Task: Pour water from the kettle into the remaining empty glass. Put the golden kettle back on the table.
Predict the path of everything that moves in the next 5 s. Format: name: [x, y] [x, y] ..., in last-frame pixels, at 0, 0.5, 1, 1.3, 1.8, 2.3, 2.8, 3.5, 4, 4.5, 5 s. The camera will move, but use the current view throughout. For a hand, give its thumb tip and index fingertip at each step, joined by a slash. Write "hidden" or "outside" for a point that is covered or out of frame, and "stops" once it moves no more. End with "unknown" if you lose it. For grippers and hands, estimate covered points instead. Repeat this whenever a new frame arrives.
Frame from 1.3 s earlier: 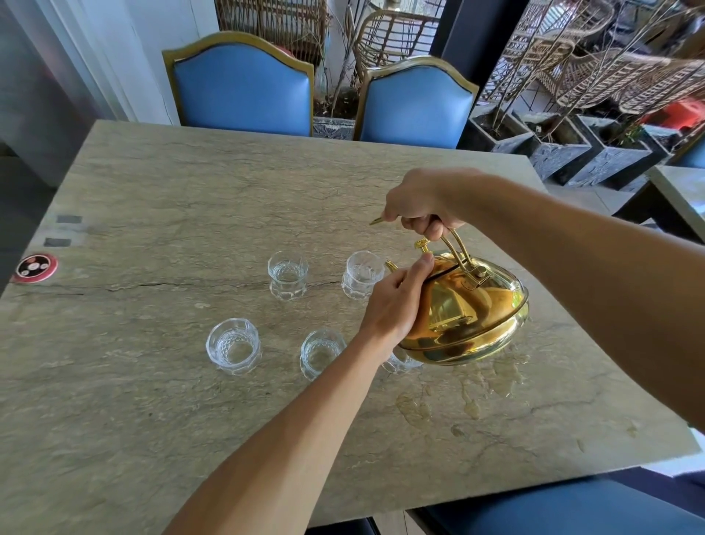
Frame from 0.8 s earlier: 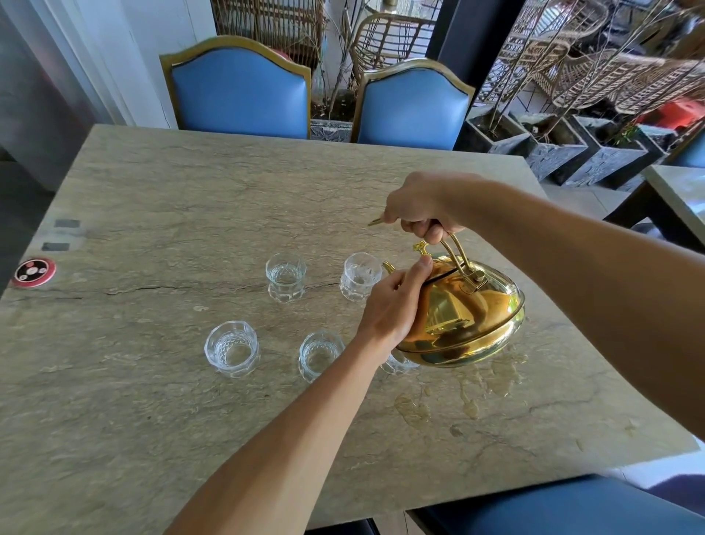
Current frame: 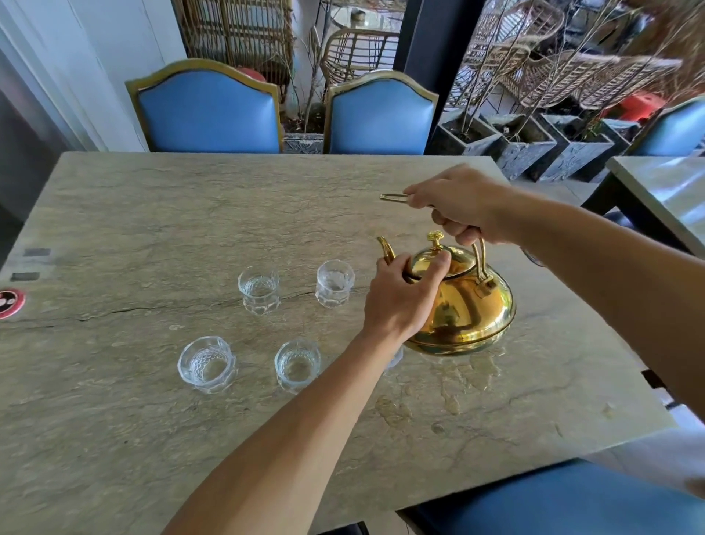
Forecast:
golden kettle: [452, 301] [503, 308] [517, 312] [515, 314] [514, 315] [511, 313] [512, 310] [515, 312] [516, 313] [529, 314] [583, 319]
left hand: [445, 249]/[430, 275] [484, 254]/[478, 287] [483, 262]/[485, 295] [486, 262]/[481, 292] [483, 264]/[484, 292] [474, 259]/[478, 290] [470, 259]/[475, 289] [471, 260]/[478, 293] [485, 261]/[482, 295] [533, 263]/[505, 286] [569, 268]/[548, 297]
right hand: [414, 201]/[410, 201] [447, 215]/[449, 222] [448, 229]/[458, 231] [443, 233]/[457, 234] [441, 235]/[453, 238] [436, 233]/[448, 235] [435, 232]/[446, 235] [438, 231]/[450, 235] [447, 229]/[462, 232] [487, 222]/[488, 229] [525, 228]/[528, 238]

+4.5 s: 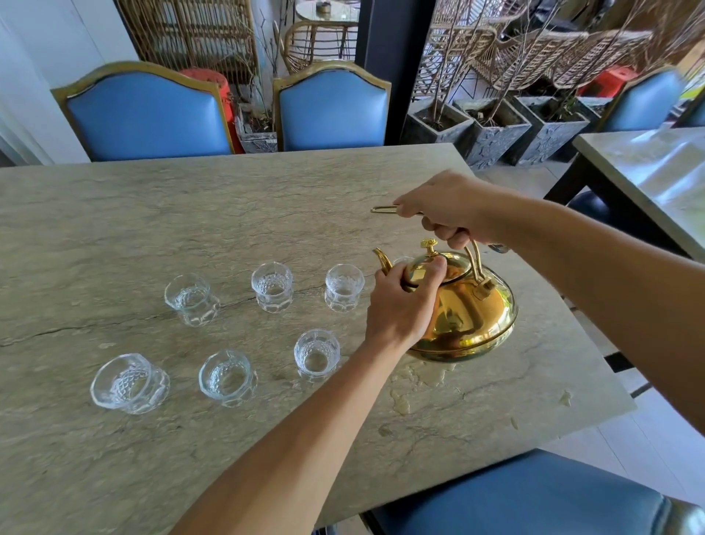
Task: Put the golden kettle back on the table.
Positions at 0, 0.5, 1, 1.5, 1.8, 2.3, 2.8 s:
golden kettle: [452, 307] [510, 308] [513, 310] [498, 316] [503, 326] [521, 337] [530, 345]
left hand: [445, 253]/[434, 278] [491, 255]/[482, 287] [483, 258]/[485, 289] [496, 267]/[484, 289] [506, 284]/[492, 292] [529, 309]/[497, 289] [542, 327]/[508, 295]
right hand: [402, 211]/[409, 219] [447, 216]/[452, 225] [447, 222]/[461, 225] [461, 226]/[468, 232] [485, 235]/[479, 242] [524, 266]/[514, 276] [548, 284]/[540, 299]

